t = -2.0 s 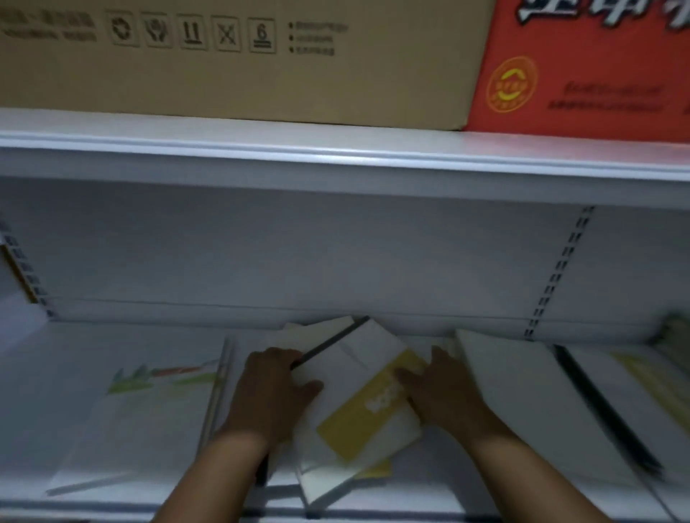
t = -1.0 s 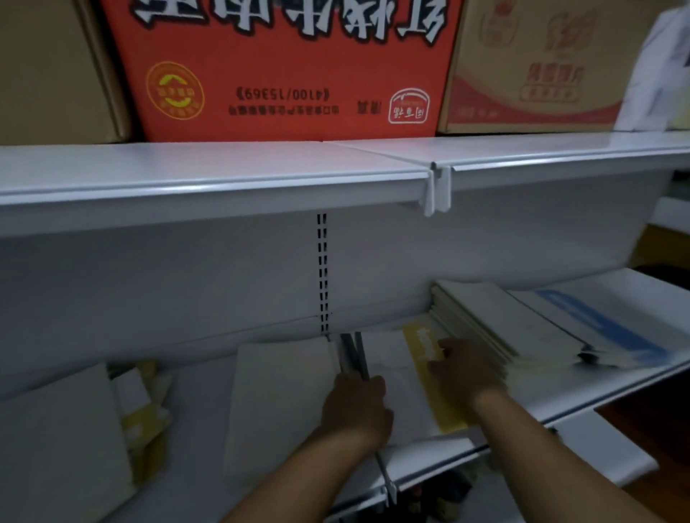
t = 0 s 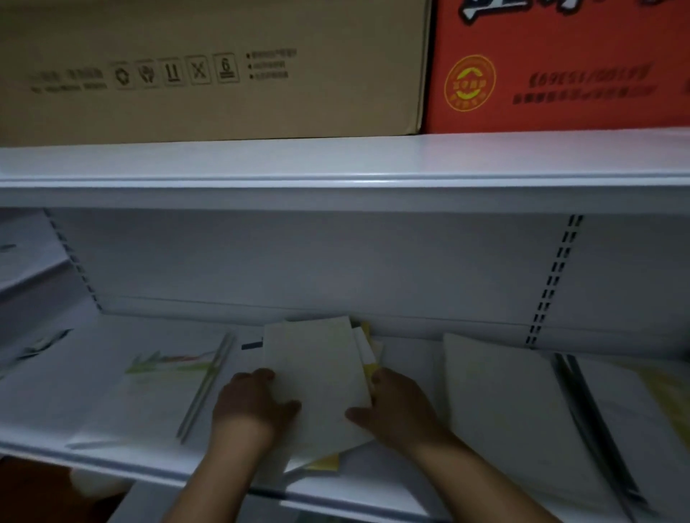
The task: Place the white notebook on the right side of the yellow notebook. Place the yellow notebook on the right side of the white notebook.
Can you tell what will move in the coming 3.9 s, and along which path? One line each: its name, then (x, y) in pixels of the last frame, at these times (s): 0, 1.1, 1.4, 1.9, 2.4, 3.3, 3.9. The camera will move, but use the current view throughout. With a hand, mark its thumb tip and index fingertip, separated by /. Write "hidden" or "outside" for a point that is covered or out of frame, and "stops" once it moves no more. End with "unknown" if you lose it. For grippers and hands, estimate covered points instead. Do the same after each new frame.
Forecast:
plain white notebook: (315, 388) (544, 429) stops
yellow-striped notebook: (364, 350) (328, 366) (310, 377) (498, 368) (686, 446) (661, 440) (661, 440)
plain white notebook: hidden (338, 410) (338, 410) (338, 410) (338, 410) (284, 401) (501, 386)
left hand: (298, 398)/(272, 368) (349, 368)/(336, 338) (329, 385)/(316, 355) (445, 356)/(453, 344) (618, 425)/(594, 402) (285, 410)/(270, 381) (447, 396)/(462, 374)
right hand: (345, 407)/(368, 386) (380, 373)/(398, 356) (380, 377)/(386, 380) (543, 344)/(560, 328) outside (339, 402)/(354, 409) (541, 402)/(558, 398)

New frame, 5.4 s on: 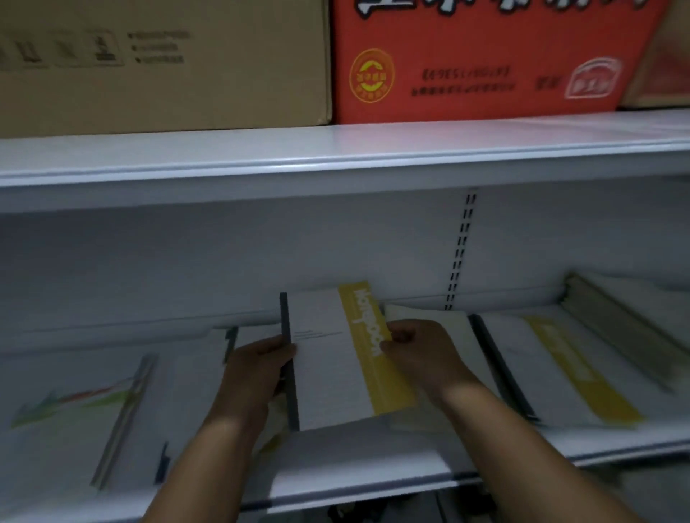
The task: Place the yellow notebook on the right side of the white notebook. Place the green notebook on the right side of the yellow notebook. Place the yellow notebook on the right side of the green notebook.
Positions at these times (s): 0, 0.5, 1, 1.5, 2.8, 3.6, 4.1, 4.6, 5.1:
yellow-striped notebook: (343, 356) (559, 364) (536, 361) (536, 361) (536, 361) (536, 361) hidden hidden hidden
green landscape notebook: (299, 360) (299, 360) (299, 360) (257, 402) (41, 455) (55, 446) stops
yellow-striped notebook: hidden (277, 335) (277, 335) (277, 335) (296, 372) (322, 362) (507, 356) (538, 358) (538, 358)
green landscape notebook: hidden hidden hidden hidden hidden hidden (294, 360) (294, 360) (256, 363)
left hand: (297, 348)/(299, 336) (515, 350)/(514, 326) (444, 337)/(432, 322) (227, 386)/(215, 362) (141, 401)/(137, 381) (279, 352)/(279, 348) (491, 336)/(482, 316) (458, 336)/(453, 324) (224, 377)/(218, 360)
right hand: (384, 344)/(370, 334) (616, 363)/(618, 355) (479, 326)/(480, 316) (296, 381)/(320, 357) (212, 358)/(222, 334) (355, 342)/(340, 326) (580, 351)/(576, 339) (509, 328)/(505, 321) (298, 366)/(322, 355)

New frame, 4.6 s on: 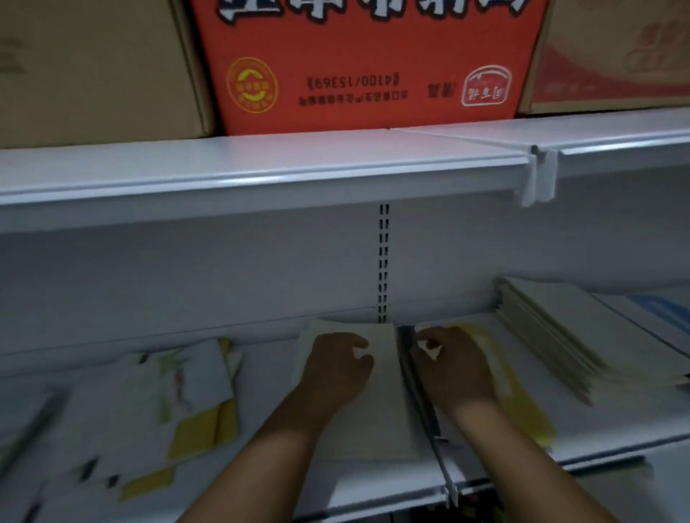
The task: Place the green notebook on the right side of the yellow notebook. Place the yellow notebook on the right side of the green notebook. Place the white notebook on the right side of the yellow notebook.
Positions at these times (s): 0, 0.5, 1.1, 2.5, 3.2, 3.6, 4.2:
green landscape notebook: (156, 394) (144, 395) (143, 397) outside outside stops
yellow-striped notebook: (162, 444) (162, 444) (162, 444) (147, 412) (211, 385) (414, 381) (469, 380)
left hand: (369, 353)/(368, 339) (111, 411)/(110, 391) (90, 395)/(81, 377) outside (168, 400)/(173, 377) (374, 373)/(377, 353) (406, 363)/(407, 348)
right hand: (415, 344)/(413, 336) (200, 393)/(235, 378) (201, 403)/(219, 386) (131, 400)/(164, 370) (251, 371)/(243, 352) (455, 385)/(459, 360) (446, 364)/(453, 348)

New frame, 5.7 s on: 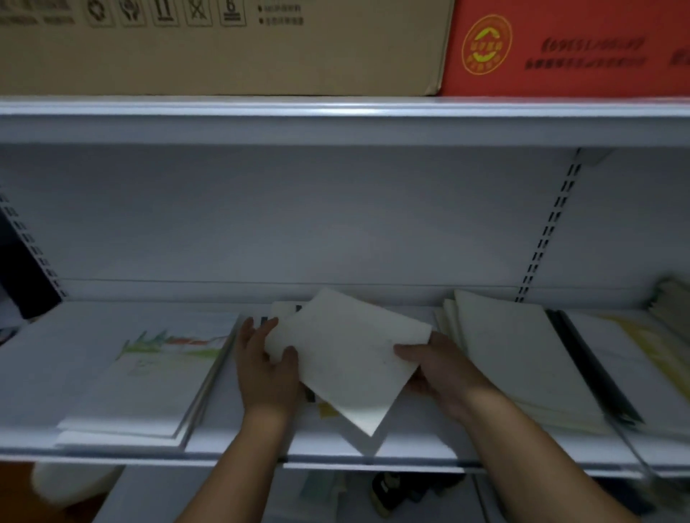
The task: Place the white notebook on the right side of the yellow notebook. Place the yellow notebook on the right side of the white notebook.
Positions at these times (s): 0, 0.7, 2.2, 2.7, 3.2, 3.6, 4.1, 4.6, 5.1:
plain white notebook: (347, 356) (499, 351) (520, 350) (520, 350) (520, 350) (520, 350) hidden hidden hidden
yellow-striped notebook: (377, 366) (377, 366) (663, 361) (643, 362) stops
plain white notebook: (286, 369) (286, 369) (286, 369) (286, 369) (314, 344) (442, 308) (511, 347) stops
yellow-striped notebook: (313, 408) (313, 408) (313, 408) (313, 408) (313, 408) (313, 408) (313, 408) (310, 363) (310, 380)
left hand: (295, 346)/(280, 322) (463, 333)/(454, 317) (644, 349)/(624, 331) (427, 324)/(421, 313) (302, 363)/(275, 339) (411, 320)/(412, 304) (445, 334)/(426, 317) (312, 374)/(280, 345) (288, 384)/(262, 367)
right hand: (393, 349)/(385, 338) (542, 378)/(568, 349) outside (453, 318)/(446, 300) (335, 350)/(342, 351) (484, 313)/(474, 306) (494, 320)/(500, 300) (330, 367)/(336, 359) (348, 377)/(348, 367)

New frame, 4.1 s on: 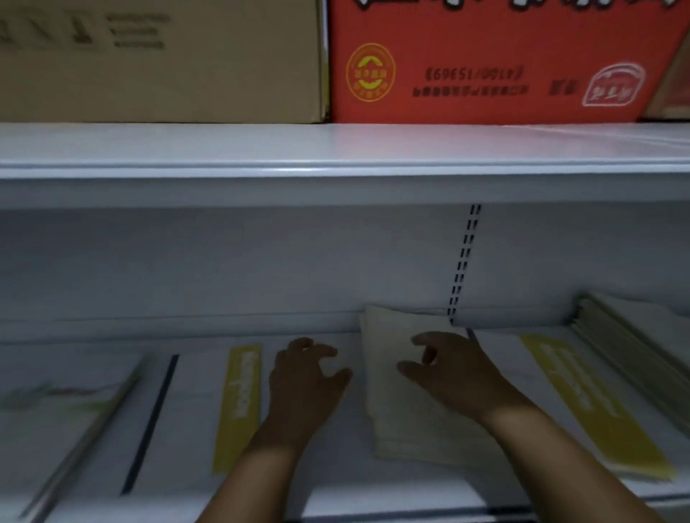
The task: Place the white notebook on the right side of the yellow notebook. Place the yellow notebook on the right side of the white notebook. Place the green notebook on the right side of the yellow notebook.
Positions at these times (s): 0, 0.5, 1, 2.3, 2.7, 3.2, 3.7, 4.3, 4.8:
yellow-striped notebook: (199, 415) (205, 411) (205, 431) (564, 398) stops
stack of green landscape notebooks: (52, 438) (52, 438) (52, 438) (52, 438) (49, 441) (126, 426) (240, 350) (243, 380) (250, 385)
left hand: (354, 369)/(338, 350) (211, 421)/(182, 389) (183, 435)/(161, 415) (281, 375)/(274, 354) outside (97, 391)/(97, 408) (199, 357)/(173, 325) (203, 381)/(194, 353) (190, 391)/(193, 353)
right hand: (395, 354)/(409, 330) (225, 415)/(231, 405) (240, 427)/(245, 414) (303, 425)/(303, 388) (97, 452)/(131, 410) (149, 435)/(151, 402) (285, 324)/(272, 314) (283, 370)/(293, 353) (306, 382)/(305, 360)

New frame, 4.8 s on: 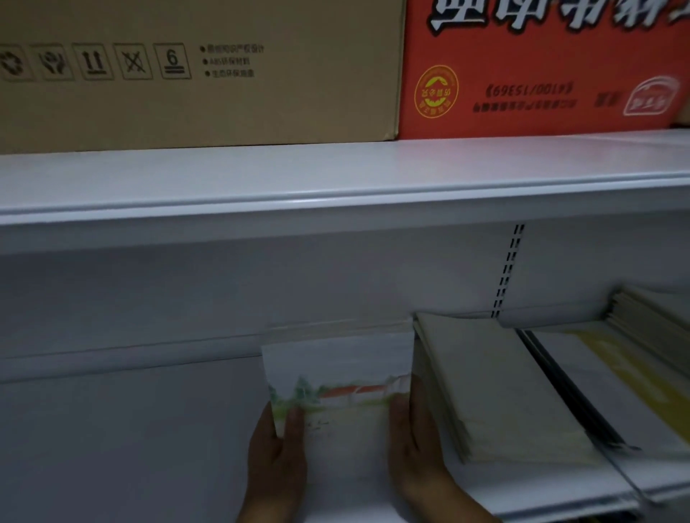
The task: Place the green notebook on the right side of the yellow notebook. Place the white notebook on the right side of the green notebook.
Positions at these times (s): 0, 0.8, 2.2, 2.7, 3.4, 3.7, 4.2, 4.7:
stack of plain white notebooks: (499, 390) (499, 390) (499, 390) (483, 388) (475, 386) (471, 350) (472, 378) (462, 363)
left hand: (306, 409)/(277, 371) (303, 388)/(299, 435) (300, 458)/(295, 361) (465, 393)/(419, 360) (490, 380)/(477, 376) (498, 379)/(447, 325) (486, 420)/(419, 355) (468, 425)/(430, 357)
right hand: (397, 392)/(398, 370) (382, 377)/(382, 401) (368, 449)/(375, 366) (488, 367)/(504, 336) (510, 402)/(527, 339) (544, 317)/(512, 308) (526, 349)/(534, 339) (499, 374)/(496, 354)

